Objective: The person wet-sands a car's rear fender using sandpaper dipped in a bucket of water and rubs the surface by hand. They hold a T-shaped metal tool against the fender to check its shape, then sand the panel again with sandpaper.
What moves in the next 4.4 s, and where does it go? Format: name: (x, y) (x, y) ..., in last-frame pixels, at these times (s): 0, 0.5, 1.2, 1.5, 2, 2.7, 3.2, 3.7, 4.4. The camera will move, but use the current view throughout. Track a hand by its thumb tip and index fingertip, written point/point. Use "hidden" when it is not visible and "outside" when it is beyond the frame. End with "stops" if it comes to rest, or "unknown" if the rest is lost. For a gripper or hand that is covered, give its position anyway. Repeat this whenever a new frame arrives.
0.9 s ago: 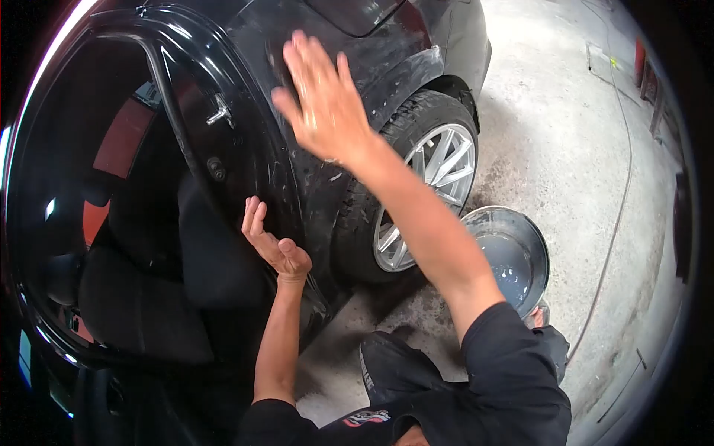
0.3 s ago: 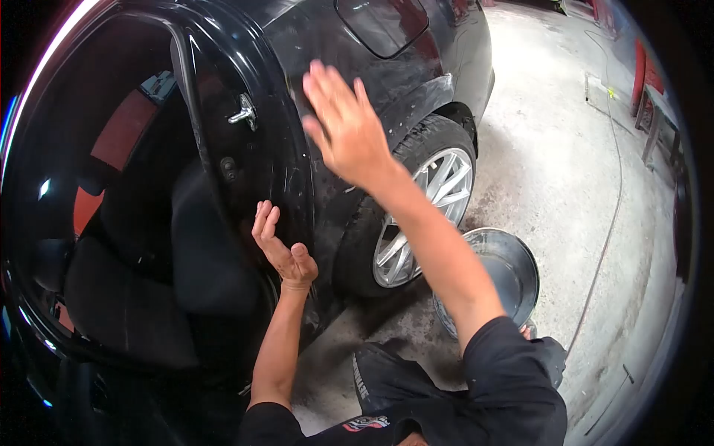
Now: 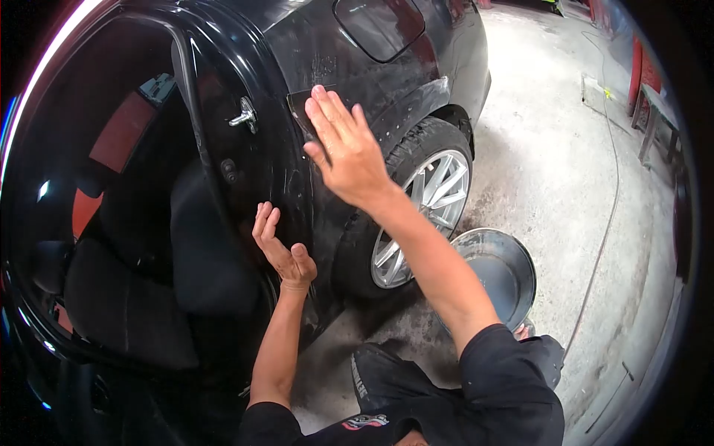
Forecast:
dark sandpaper sheet: (308, 113) (307, 34) (317, 39) (338, 63) (348, 69) (321, 42) (288, 59) (289, 43) (278, 51)
right hand: (302, 132)/(308, 89) (293, 75)/(315, 31) (317, 77)/(329, 36) (321, 88)/(339, 47) (337, 93)/(356, 57) (293, 76)/(326, 39) (269, 84)/(296, 38) (267, 68)/(290, 38) (258, 75)/(285, 33)

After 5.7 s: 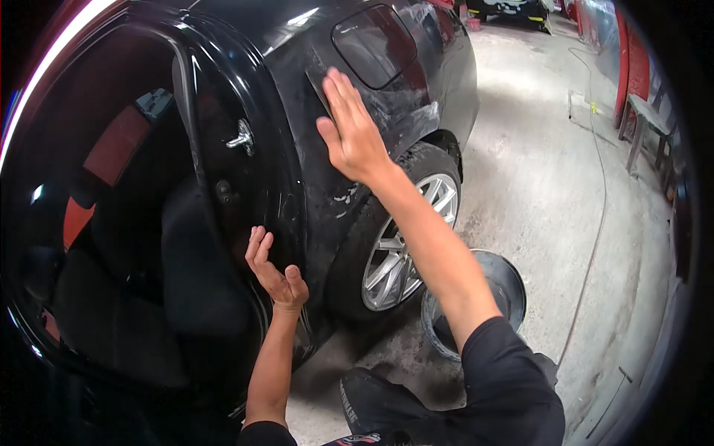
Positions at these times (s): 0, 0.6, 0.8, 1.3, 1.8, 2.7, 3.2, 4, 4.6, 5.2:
dark sandpaper sheet: (324, 89) (288, 56) (289, 58) (270, 77) (302, 150) (273, 78) (297, 42) (321, 63) (359, 93) (305, 35)
right hand: (311, 107)/(324, 71) (266, 91)/(291, 51) (273, 77)/(296, 42) (258, 95)/(282, 56) (290, 177)/(303, 125) (259, 110)/(276, 67) (277, 73)/(298, 38) (308, 96)/(323, 57) (342, 122)/(360, 84) (283, 62)/(314, 30)

